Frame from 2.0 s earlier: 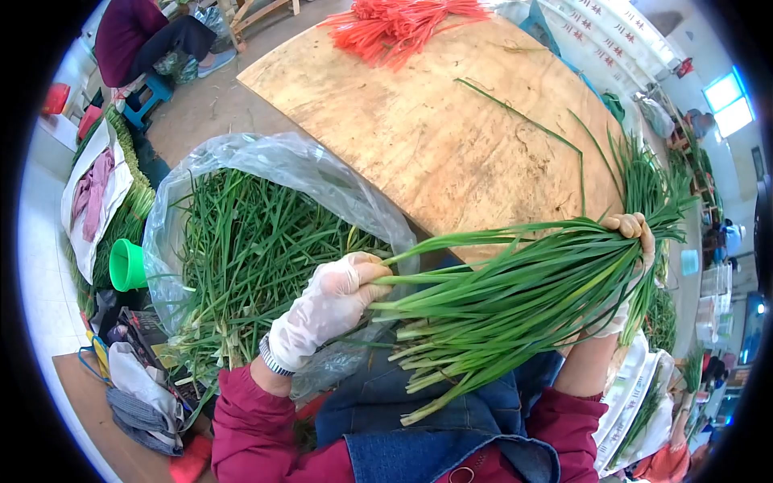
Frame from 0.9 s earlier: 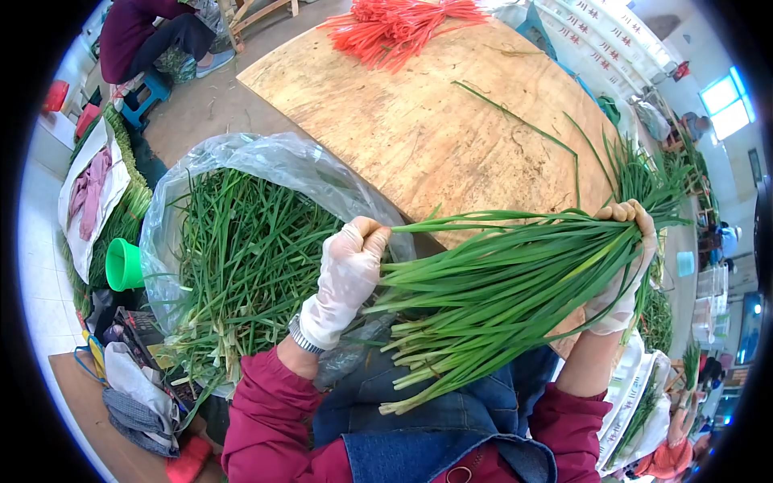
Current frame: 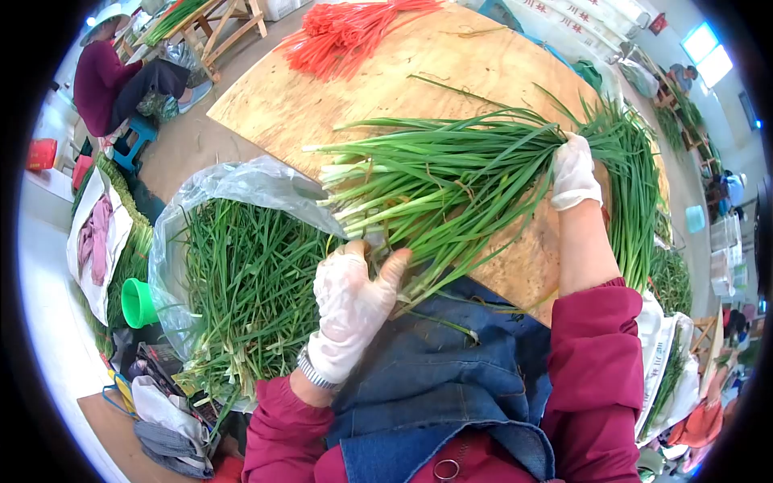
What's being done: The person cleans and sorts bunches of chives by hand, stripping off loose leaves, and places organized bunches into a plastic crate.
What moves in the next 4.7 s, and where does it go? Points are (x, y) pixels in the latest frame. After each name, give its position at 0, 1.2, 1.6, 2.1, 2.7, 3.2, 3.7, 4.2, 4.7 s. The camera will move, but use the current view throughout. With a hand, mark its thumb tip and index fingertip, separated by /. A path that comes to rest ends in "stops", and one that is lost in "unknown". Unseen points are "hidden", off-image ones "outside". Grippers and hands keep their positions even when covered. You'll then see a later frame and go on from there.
large bunch of green chives: (449, 175) (435, 175) (458, 178) (440, 176) (465, 175) (444, 180) (457, 177) (441, 179) (460, 177)
left hand: (407, 256)/(371, 253) (236, 330)/(234, 331) (444, 291)/(436, 280) (237, 350)/(234, 350) (376, 204)/(384, 197) (323, 265)/(324, 245) (380, 219)/(379, 212) (182, 340)/(182, 343) (418, 255)/(411, 252)
right hand: (567, 131)/(564, 141) (554, 127)/(557, 137) (555, 129)/(561, 138) (553, 131)/(558, 139) (560, 130)/(561, 138) (559, 130)/(562, 140) (558, 130)/(562, 138) (550, 118)/(557, 126) (559, 117)/(559, 125)

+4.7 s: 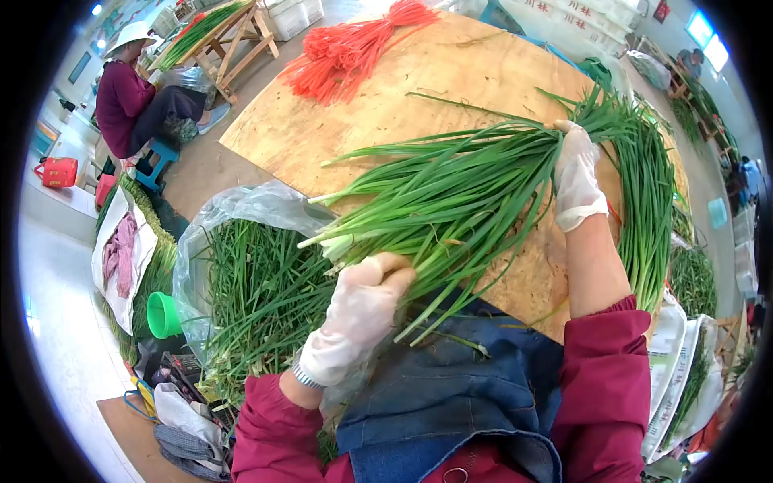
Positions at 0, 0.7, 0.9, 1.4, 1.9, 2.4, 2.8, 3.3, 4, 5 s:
large bunch of green chives: (457, 193) (457, 200) (460, 194) (462, 195) (461, 198) (461, 220) (472, 207) (473, 208) (465, 208) (459, 192)
left hand: (411, 273)/(406, 270) (260, 353)/(255, 343) (330, 292)/(319, 276) (365, 245)/(368, 254) (362, 264)/(369, 259) (360, 343)/(376, 340) (199, 362)/(206, 365) (363, 262)/(358, 250) (387, 257)/(381, 249) (403, 256)/(400, 249)
right hand: (559, 121)/(561, 129) (558, 124)/(562, 129) (561, 122)/(567, 128) (561, 120)/(560, 125) (556, 115)/(556, 120) (546, 119)/(544, 126) (564, 125)/(561, 131) (575, 131)/(575, 137) (566, 131)/(568, 139) (619, 116)/(610, 123)

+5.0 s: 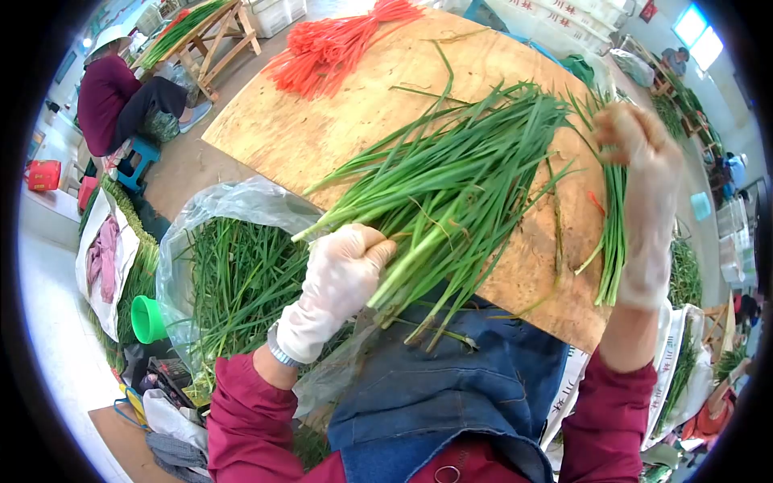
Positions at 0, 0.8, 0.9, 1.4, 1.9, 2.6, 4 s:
large bunch of green chives: (444, 184) (436, 165) stops
small bunch of green chives: hidden (477, 220) (478, 222) (486, 228) (481, 228) (483, 229) (660, 237)
left hand: (390, 249)/(386, 242) (428, 256)/(430, 268) (429, 255)/(434, 269) (443, 277)/(441, 287) (427, 282)/(423, 287) (455, 277)/(456, 272) (496, 255)/(499, 244)
right hand: (604, 108)/(595, 115) (460, 262)/(446, 250) (461, 263)/(447, 250) (461, 274)/(459, 255) (461, 274)/(461, 253) (482, 256)/(469, 252) (635, 295)/(607, 293)

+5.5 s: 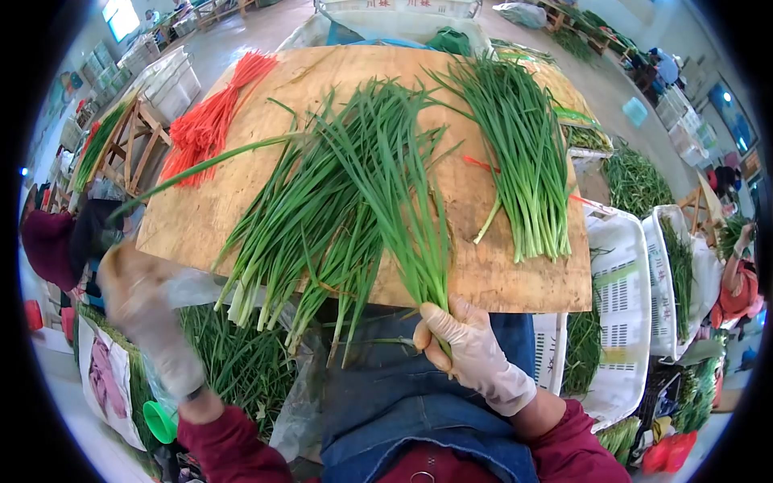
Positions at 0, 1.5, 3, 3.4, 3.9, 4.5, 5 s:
small bunch of green chives: (405, 217) (404, 222) (408, 238) (415, 221) (414, 234) (405, 231) (384, 248)
left hand: (143, 264)/(136, 250) (308, 385)/(313, 394) (315, 286)/(319, 273) (126, 310)/(130, 301) (334, 322)/(321, 315) (292, 364)/(282, 354) (344, 356)/(352, 356)
right hand: (425, 308)/(417, 319) (378, 285)/(382, 299) (427, 303)/(404, 305) (430, 277)/(407, 283) (420, 295)/(399, 298) (394, 308)/(385, 310) (355, 326)/(357, 327)

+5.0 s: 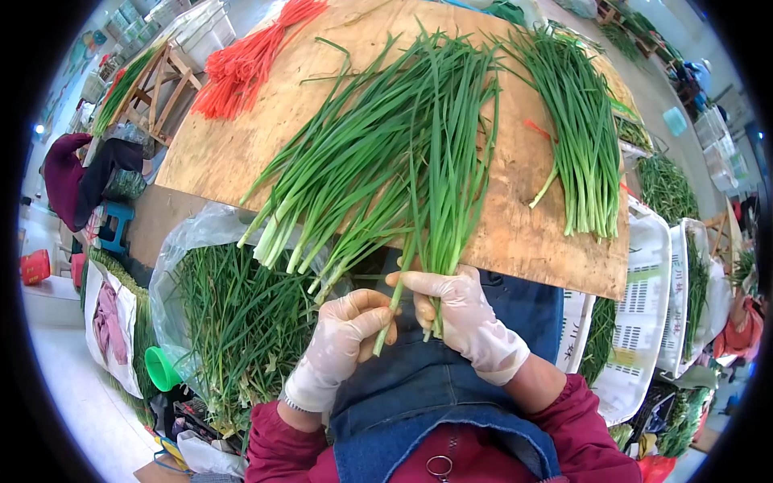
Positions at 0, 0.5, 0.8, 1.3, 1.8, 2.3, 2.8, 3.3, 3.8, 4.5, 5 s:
small bunch of green chives: (449, 193) (443, 185) (444, 184) (460, 188) (619, 109) (457, 170) (424, 162) (378, 169) (408, 174) (420, 172) (410, 186)
left hand: (388, 309)/(395, 310) (375, 310)/(376, 317) (385, 296)/(388, 310) (368, 267)/(363, 267) (253, 127)/(248, 130) (234, 233)/(228, 217) (255, 226)/(243, 224) (330, 278)/(327, 267) (206, 348)/(198, 343) (206, 347)/(192, 331) (378, 313)/(365, 292)
right hand: (407, 275)/(406, 277) (400, 262)/(399, 263) (397, 263)/(393, 253) (426, 260)/(418, 262) (627, 180)/(567, 169) (450, 237)/(430, 238) (404, 221)/(409, 235) (336, 239)/(331, 235) (362, 238)/(362, 226) (375, 234)/(372, 229) (364, 253)/(358, 244)

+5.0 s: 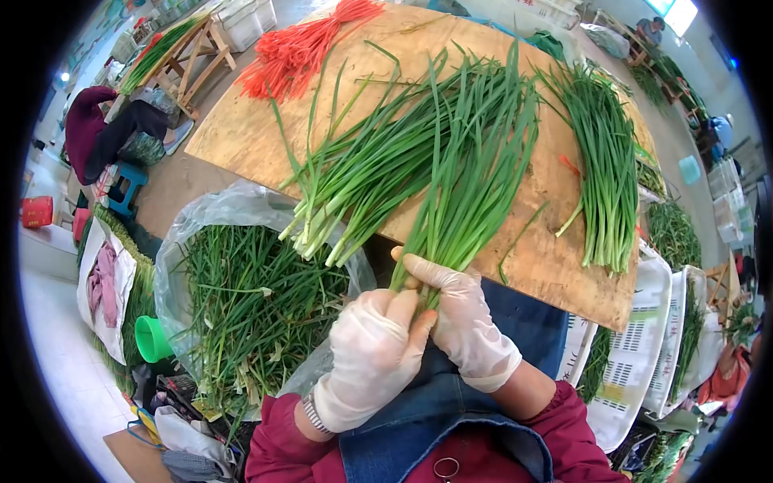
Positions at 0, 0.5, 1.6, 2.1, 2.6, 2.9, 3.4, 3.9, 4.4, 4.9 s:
small bunch of green chives: (469, 199) (479, 195) (467, 203) (478, 205) (471, 196) (477, 199) (479, 202) (490, 194) (462, 193) (466, 195)
left hand: (421, 314)/(416, 292) (363, 336)/(368, 337) (394, 286)/(399, 297) (293, 256)/(287, 267) (388, 305)/(388, 299) (403, 305)/(402, 308) (273, 301)/(284, 321) (325, 226)/(317, 216) (396, 293)/(386, 283) (374, 276)/(377, 277)
right hand: (414, 255)/(406, 246) (423, 241)/(421, 236) (412, 248)/(411, 246) (452, 246)/(436, 240) (423, 255)/(424, 256) (423, 262)/(428, 261) (431, 257)/(434, 251) (473, 247)/(464, 250) (415, 241)/(416, 251) (422, 239)/(410, 241)

